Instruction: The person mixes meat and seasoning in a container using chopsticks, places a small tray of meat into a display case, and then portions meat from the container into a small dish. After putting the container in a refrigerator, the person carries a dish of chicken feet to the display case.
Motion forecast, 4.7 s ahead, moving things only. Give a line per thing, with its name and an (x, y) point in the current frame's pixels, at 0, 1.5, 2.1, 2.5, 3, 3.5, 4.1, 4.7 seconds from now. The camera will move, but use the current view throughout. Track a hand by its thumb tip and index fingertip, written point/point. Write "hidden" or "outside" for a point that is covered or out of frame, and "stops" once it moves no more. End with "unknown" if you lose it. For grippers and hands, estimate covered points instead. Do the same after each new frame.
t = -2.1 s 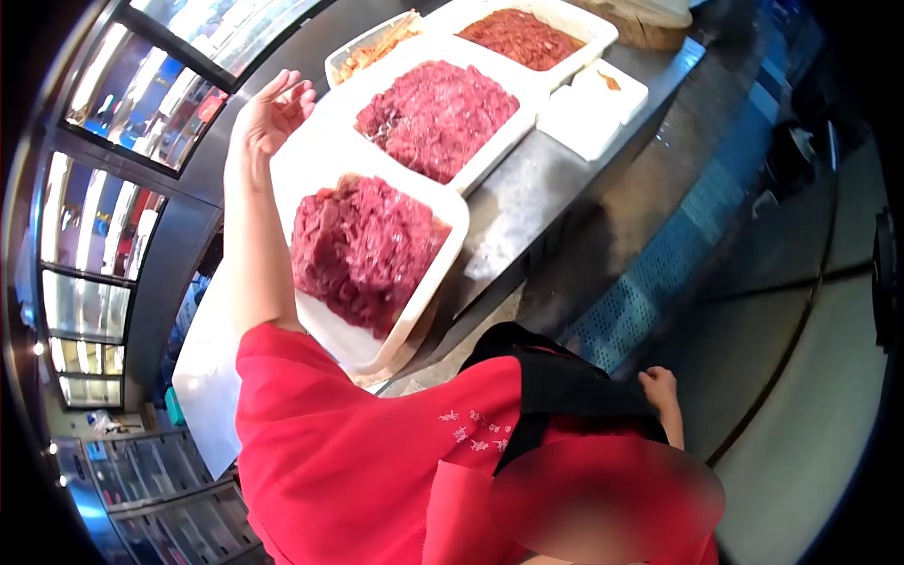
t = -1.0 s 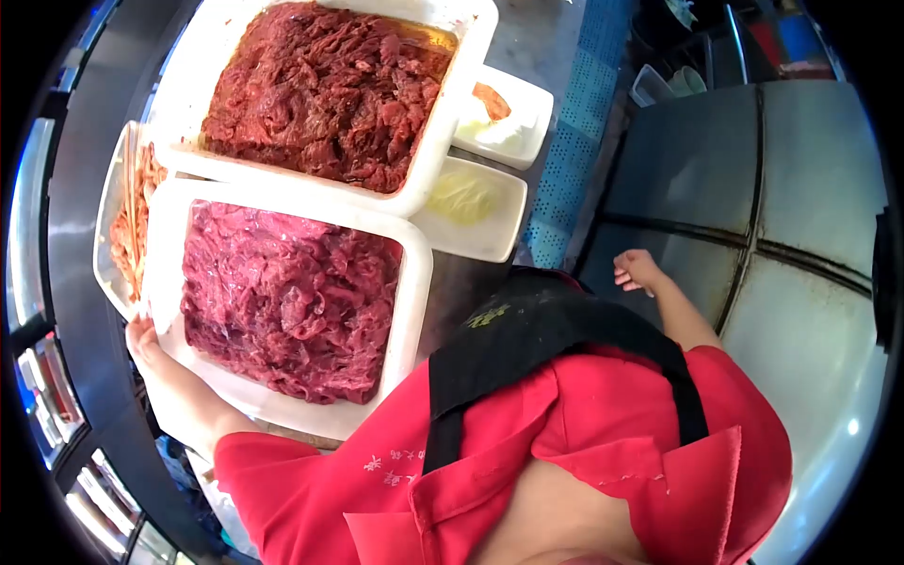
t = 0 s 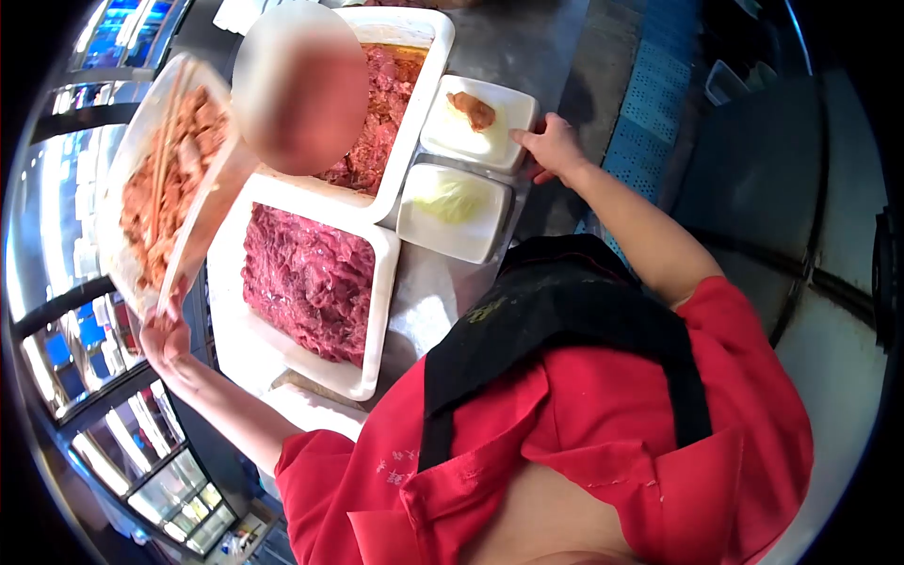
clear plastic container of marinated meat: (175, 184) (581, 43) (587, 64) (581, 104) (614, 75) (607, 70) (606, 78) (605, 83)
pair of wooden chopsticks: (165, 148) (600, 38) (596, 58) (593, 108) (627, 98) (622, 97) (622, 106) (672, 38)
small white dish with cabbage leaf: (479, 123) (737, 53) (734, 44) (707, 31) (625, 16) (585, 23) (621, 8) (621, 8)
slice of marinated meat: (472, 110) (741, 38) (738, 25) (712, 13) (625, 1) (586, 8) outside outside
left hand: (157, 303)/(161, 283) (473, 53)/(473, 64) (476, 86)/(473, 103) (450, 121)/(444, 128) (592, 140)/(556, 139) (575, 150)/(563, 140) (585, 157)/(563, 145) (562, 159)/(549, 160)
right hand: (513, 133)/(533, 134) (775, 81)/(770, 82) (786, 71)/(771, 63) (756, 52)/(748, 54) (664, 20)/(661, 20) (622, 32)/(617, 38) (659, 18)/(657, 11) (725, 18)/(714, 15)

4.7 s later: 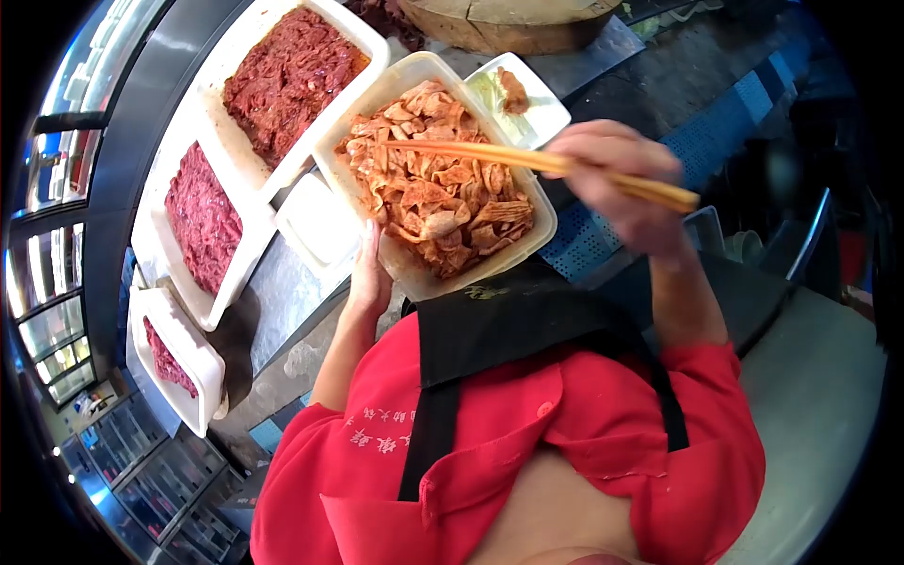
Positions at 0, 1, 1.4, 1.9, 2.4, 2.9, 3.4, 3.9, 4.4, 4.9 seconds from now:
pair of wooden chopsticks: (537, 161) (624, 133) (622, 129) (645, 141) (584, 177) (679, 196) (636, 103) (526, 35) (621, 98) (376, 62)
small white dish with cabbage leaf: (514, 103) (514, 103) (514, 103) (514, 103) (521, 112) (621, 123) outside outside stops
small white dish with cabbage leaf: (319, 225) (319, 225) (319, 225) (319, 225) (317, 228) (291, 306) (405, 2) (450, 14) outside outside
slice of marinated meat: (511, 92) (529, 92) (532, 88) hidden hidden hidden hidden hidden hidden hidden
right hand: (577, 170)/(561, 161) (675, 144)/(663, 138) (669, 137)/(663, 129) (763, 168)/(743, 166) (553, 129)/(558, 133) (664, 144)/(660, 160) (605, 15)/(605, 43) outside unknown

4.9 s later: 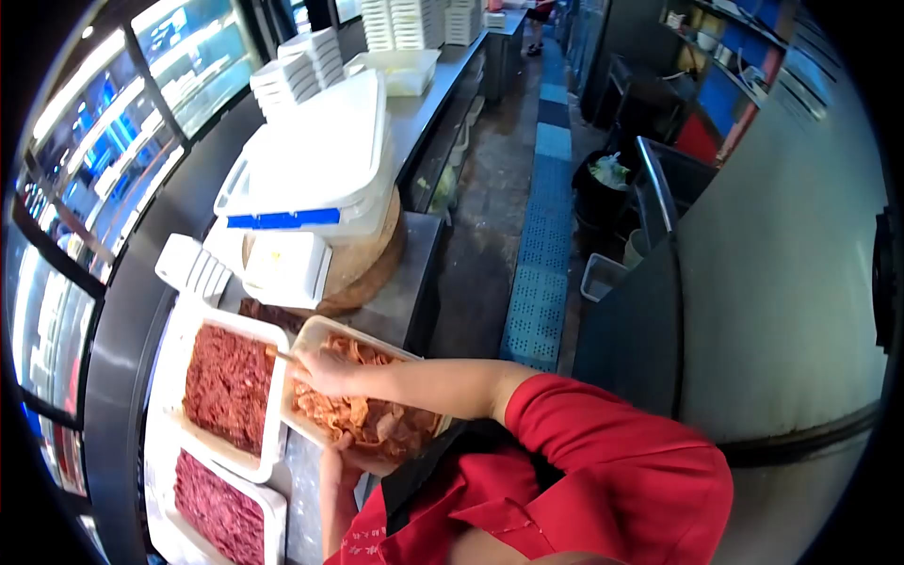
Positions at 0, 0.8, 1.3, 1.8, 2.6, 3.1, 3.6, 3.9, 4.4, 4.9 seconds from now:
clear plastic container of marinated meat: (364, 398) (428, 350) (542, 281) (591, 203) (677, 241) (661, 322) (645, 334) (636, 339) (640, 314) hidden
pair of wooden chopsticks: (287, 356) (411, 326) (540, 258) (593, 189) (695, 244) (680, 337) (668, 348) (651, 343) hidden hidden
stainless steel refrigerator door: hidden (563, 482) (570, 470) (549, 510) (491, 510) (491, 510) (491, 510) (491, 510) (491, 510) (611, 504)
left hand: (341, 431)/(355, 420) (379, 397)/(389, 397) (490, 316)/(497, 307) (544, 215)/(550, 220) (632, 223)/(641, 234) (637, 285)/(640, 304) (627, 295)/(627, 309) (543, 306)/(561, 301) (534, 311)/(539, 319) (464, 442)/(479, 467)
right hand: (291, 369)/(304, 361) (600, 401)/(606, 401) (620, 440)/(624, 437) (565, 454)/(566, 460) (654, 278)/(662, 290) (615, 349)/(625, 364) (602, 358)/(605, 366) (611, 360)/(613, 364) (611, 323)/(623, 341) (435, 446)/(429, 452)

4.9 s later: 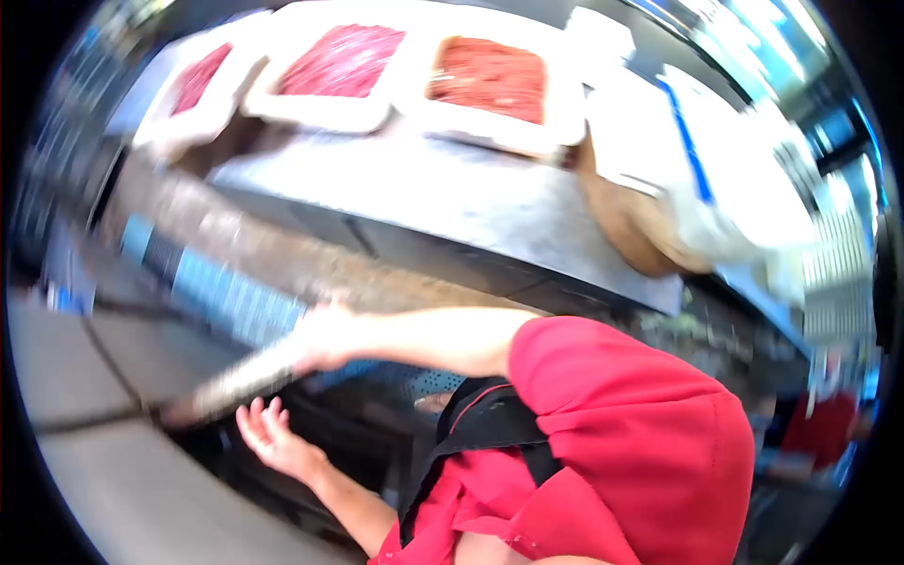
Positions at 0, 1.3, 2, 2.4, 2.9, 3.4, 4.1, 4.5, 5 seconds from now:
stainless steel refrigerator door: (268, 388) hidden hidden hidden (145, 350) (145, 350) hidden hidden hidden
white dish of chicken feet: hidden (748, 364) (628, 307) (415, 240) (211, 208) (120, 232) (98, 231) (92, 225) (88, 200)
left hand: (264, 413)/(242, 406) (558, 237)/(551, 219) (590, 302)/(584, 278) (379, 289)/(383, 245) (199, 262)/(191, 239) (118, 265)/(115, 258) (90, 257)/(96, 248) (87, 243)/(89, 238) (79, 208)/(83, 209)
right hand: (304, 366)/(317, 345) (765, 392)/(750, 383) (659, 324)/(651, 309) (461, 231)/(447, 228) (295, 165)/(295, 182) (168, 212)/(169, 220) (158, 171)/(156, 166) (118, 177)/(125, 176) (175, 88)/(188, 77)

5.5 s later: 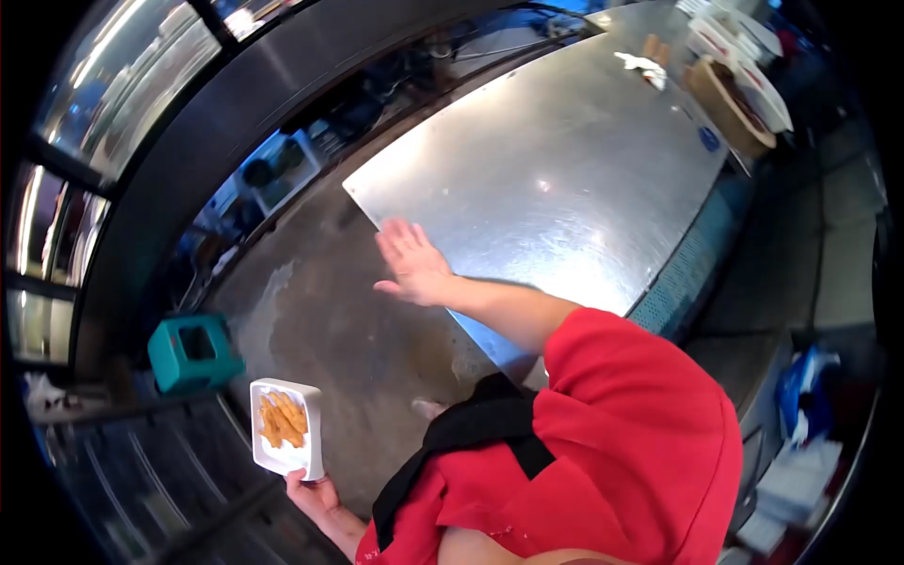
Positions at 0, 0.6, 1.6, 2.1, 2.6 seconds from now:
white dish of chicken feet: (287, 428) (244, 239) (371, 14) outside outside
left hand: (299, 471)/(285, 446) (225, 274)/(227, 249) (347, 22)/(365, 16) outside outside
right hand: (378, 285)/(382, 234) (515, 117)/(559, 117) (436, 116)/(474, 101) outside outside

